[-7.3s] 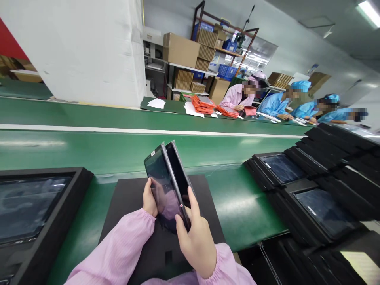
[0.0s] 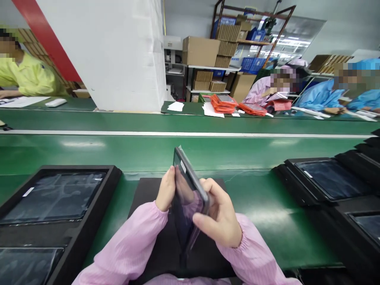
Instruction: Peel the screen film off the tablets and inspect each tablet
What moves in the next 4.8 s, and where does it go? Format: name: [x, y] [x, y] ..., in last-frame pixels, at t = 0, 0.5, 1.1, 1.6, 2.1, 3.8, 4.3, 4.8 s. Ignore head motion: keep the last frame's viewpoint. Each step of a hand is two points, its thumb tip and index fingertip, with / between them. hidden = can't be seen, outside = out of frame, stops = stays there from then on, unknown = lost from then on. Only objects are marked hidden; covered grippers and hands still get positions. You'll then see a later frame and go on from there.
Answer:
grey tablet: [188, 202] [190, 214] [185, 212] [190, 229] [192, 234] [181, 227] [185, 206] [211, 238]
clear plastic film: [192, 202] [197, 214] [193, 214] [200, 231] [201, 234] hidden hidden hidden
left hand: [174, 165]/[179, 179] [175, 162]/[179, 174] [177, 160]/[177, 174] [178, 172]/[182, 182] [182, 181]/[184, 189] unknown
right hand: [190, 216]/[207, 208] [194, 203]/[201, 211] [192, 197]/[194, 208] [194, 225]/[200, 222] [193, 238]/[204, 229] [210, 203]/[210, 194] [213, 187]/[213, 181] [234, 201]/[220, 195]

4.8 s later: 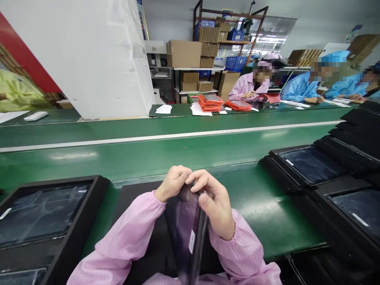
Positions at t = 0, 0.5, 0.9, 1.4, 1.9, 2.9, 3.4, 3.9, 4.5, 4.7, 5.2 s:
grey tablet: [186, 234] [176, 196] [171, 203] [164, 198] [164, 206] [158, 196] [159, 196] [162, 203] [170, 216] [172, 219] [168, 223]
clear plastic film: hidden [182, 207] [174, 205] [169, 200] [168, 206] [164, 199] [164, 200] [166, 205] [173, 217] [171, 217] [167, 217]
left hand: [195, 168]/[191, 181] [176, 180]/[174, 187] [157, 157]/[165, 162] [145, 149]/[151, 159] [144, 149]/[156, 160] [154, 153]/[162, 153] [155, 153]/[163, 153] [154, 154]/[163, 151] [167, 179]/[174, 166] [168, 185]/[176, 171] [168, 189]/[174, 178]
right hand: [200, 195]/[193, 190] [168, 199]/[169, 187] [161, 204]/[164, 183] [160, 202]/[156, 179] [163, 206]/[158, 176] [156, 186]/[158, 173] [157, 186]/[158, 173] [160, 188]/[161, 169] [169, 194]/[171, 172] [170, 197]/[173, 178] [170, 198]/[174, 183]

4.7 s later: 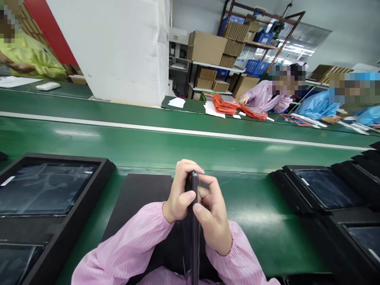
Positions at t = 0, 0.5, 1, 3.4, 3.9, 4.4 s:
grey tablet: [194, 228] [191, 233] [174, 220] [173, 201] [169, 202] [166, 198]
clear plastic film: [190, 224] [182, 222] [176, 220] hidden [103, 244] [115, 218]
left hand: [194, 189]/[201, 174] [197, 195]/[200, 182] [158, 167]/[167, 160] [159, 242]/[160, 219] [159, 237]/[160, 219] [154, 239]/[155, 230]
right hand: [191, 202]/[195, 181] [190, 203]/[196, 187] [189, 205]/[191, 192] unknown

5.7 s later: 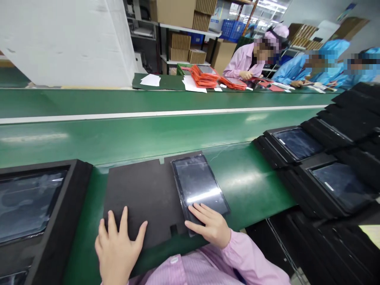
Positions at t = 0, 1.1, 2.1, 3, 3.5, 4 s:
grey tablet: [198, 190] [210, 201] [265, 185] [359, 182] hidden hidden
flat black foam tray: [161, 202] [176, 202] [237, 165] [336, 161] [316, 140] hidden
black foam tray with two recesses: [30, 234] [30, 234] [30, 234] [30, 234] [30, 234] outside
black-screen tablet with white label: [27, 206] [27, 206] [27, 206] [27, 206] [27, 206] outside
black-screen tablet with white label: [13, 273] [13, 273] [13, 273] [13, 273] [13, 273] outside
left hand: [142, 222]/[125, 208] [134, 208]/[121, 195] unknown
right hand: [195, 222]/[183, 224] [225, 202]/[220, 201] [288, 200]/[276, 197] outside [235, 159]/[235, 154] [83, 163]/[92, 150]

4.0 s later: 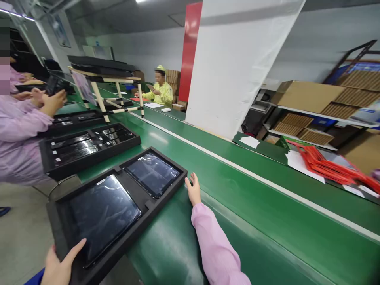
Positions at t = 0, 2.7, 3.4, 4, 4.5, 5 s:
black foam tray with two recesses: [125, 198] [230, 265] [229, 239] [226, 220] [220, 216] [212, 215]
black-screen tablet with white label: [152, 173] outside [268, 256] [253, 236] [246, 230] [233, 231]
black-screen tablet with white label: [102, 215] [196, 239] [200, 225] [204, 219] [200, 212] [194, 207]
clear screen film with white label: [102, 215] [196, 239] [202, 220] [206, 227] [214, 229] [214, 227]
right hand: [186, 178]/[191, 173] [276, 266]/[273, 252] [228, 208]/[226, 207] [235, 214]/[233, 216] [235, 214]/[237, 216] [234, 212]/[241, 217]

